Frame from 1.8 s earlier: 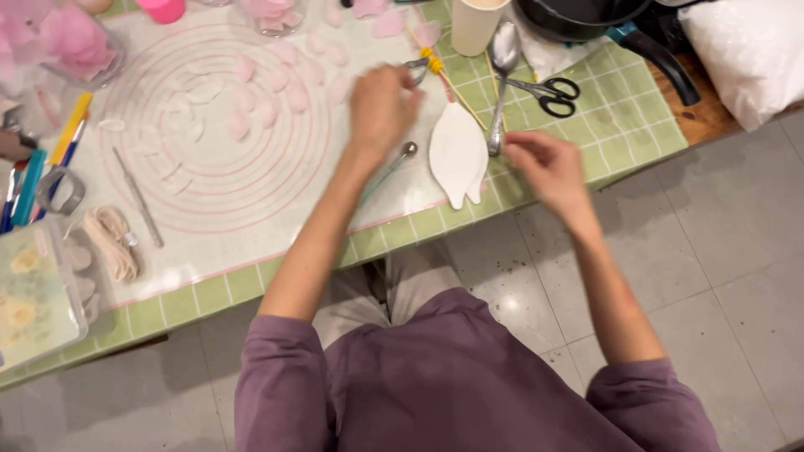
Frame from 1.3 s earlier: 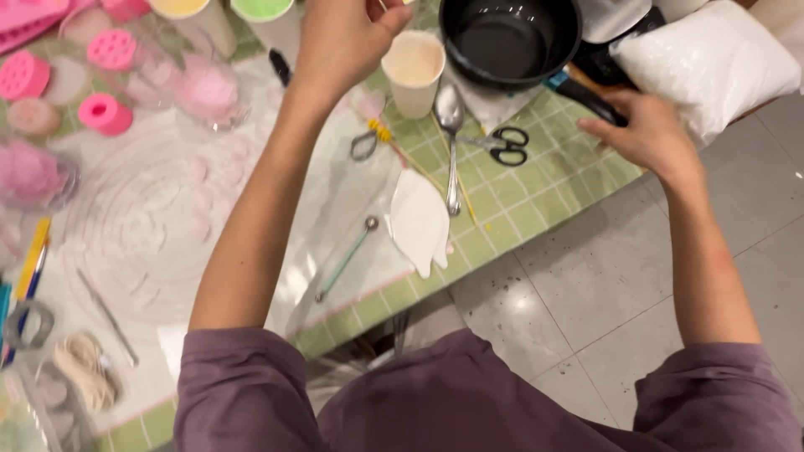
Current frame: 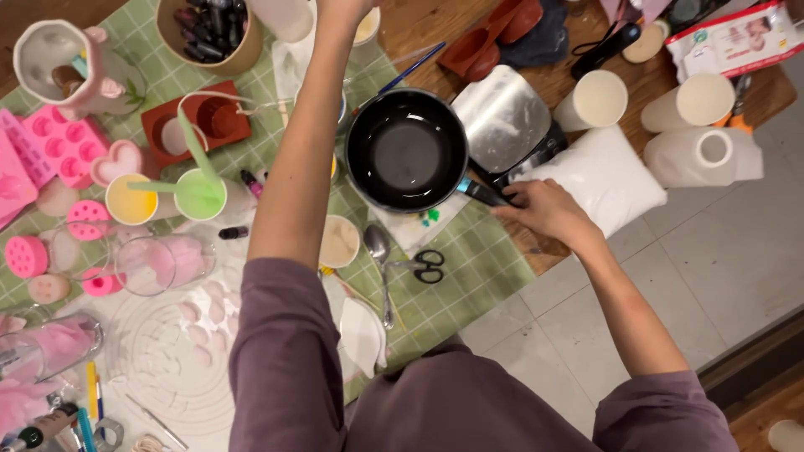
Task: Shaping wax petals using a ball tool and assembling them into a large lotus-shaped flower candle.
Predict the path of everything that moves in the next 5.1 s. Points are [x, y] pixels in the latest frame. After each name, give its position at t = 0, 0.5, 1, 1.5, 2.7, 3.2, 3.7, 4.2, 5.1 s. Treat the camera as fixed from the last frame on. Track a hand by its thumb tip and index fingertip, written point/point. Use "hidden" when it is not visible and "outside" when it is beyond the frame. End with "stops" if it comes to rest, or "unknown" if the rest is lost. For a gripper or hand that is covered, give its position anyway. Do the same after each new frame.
small glass cup with wooden handle: hidden outside outside outside outside [405, 143] [398, 181] [392, 176] [389, 175]
right hand: [494, 208]/[509, 194] outside outside outside outside [466, 169]/[458, 172] [444, 199]/[438, 197] [435, 191]/[432, 194] [442, 186]/[448, 181]

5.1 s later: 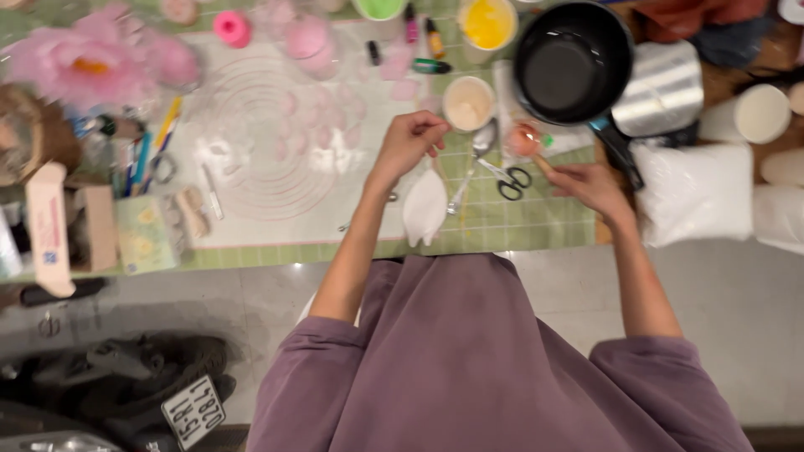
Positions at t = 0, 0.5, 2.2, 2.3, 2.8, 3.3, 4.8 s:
left hand: [442, 127]/[445, 130] [274, 149]/[283, 153] unknown
right hand: [553, 177]/[556, 175] [475, 167]/[477, 168] [432, 167]/[426, 162] [428, 170]/[424, 164] [426, 179]/[419, 174] [438, 175]/[431, 170] [449, 156]/[442, 151]

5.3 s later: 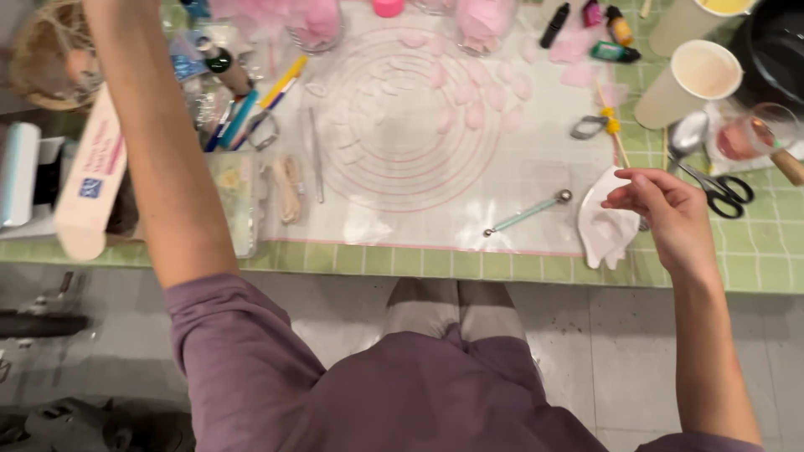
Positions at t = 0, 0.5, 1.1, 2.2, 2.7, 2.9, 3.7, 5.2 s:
large pink lotus flower: [255, 10] [255, 10] [278, 1] hidden hidden hidden [725, 173] hidden
thin wooden skewer: hidden hidden hidden hidden hidden hidden [679, 366] [675, 341]
right hand: [636, 176]/[619, 174] outside outside unknown

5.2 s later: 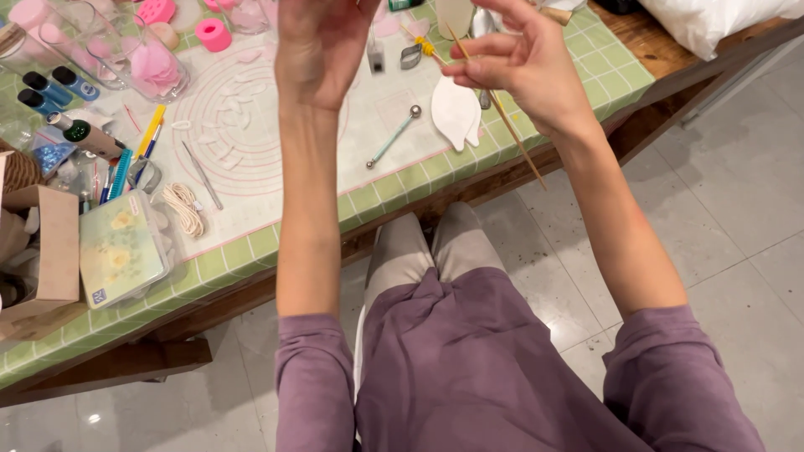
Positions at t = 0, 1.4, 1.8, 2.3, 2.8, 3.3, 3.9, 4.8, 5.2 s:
large pink lotus flower: hidden [506, 9] [540, 1] [537, 37] [586, 77] [666, 61] [643, 123] [621, 127] [626, 127]
thin wooden skewer: [498, 108] hidden hidden hidden hidden [591, 42] stops
left hand: outside [505, 48]/outside [554, 48]/outside [536, 93]/[522, 26] [544, 137]/[545, 62] [597, 157]/[599, 115] [581, 170]/[592, 153] [563, 162]/[573, 146] [570, 168]/[580, 153]
right hand: [468, 64]/outside [518, 86]/[517, 18] [556, 61]/[555, 13] [548, 97]/[548, 61] [586, 123]/[596, 77] [653, 98]/[641, 97] [602, 154]/[633, 129] [585, 154]/[620, 130] [583, 154]/[620, 131]

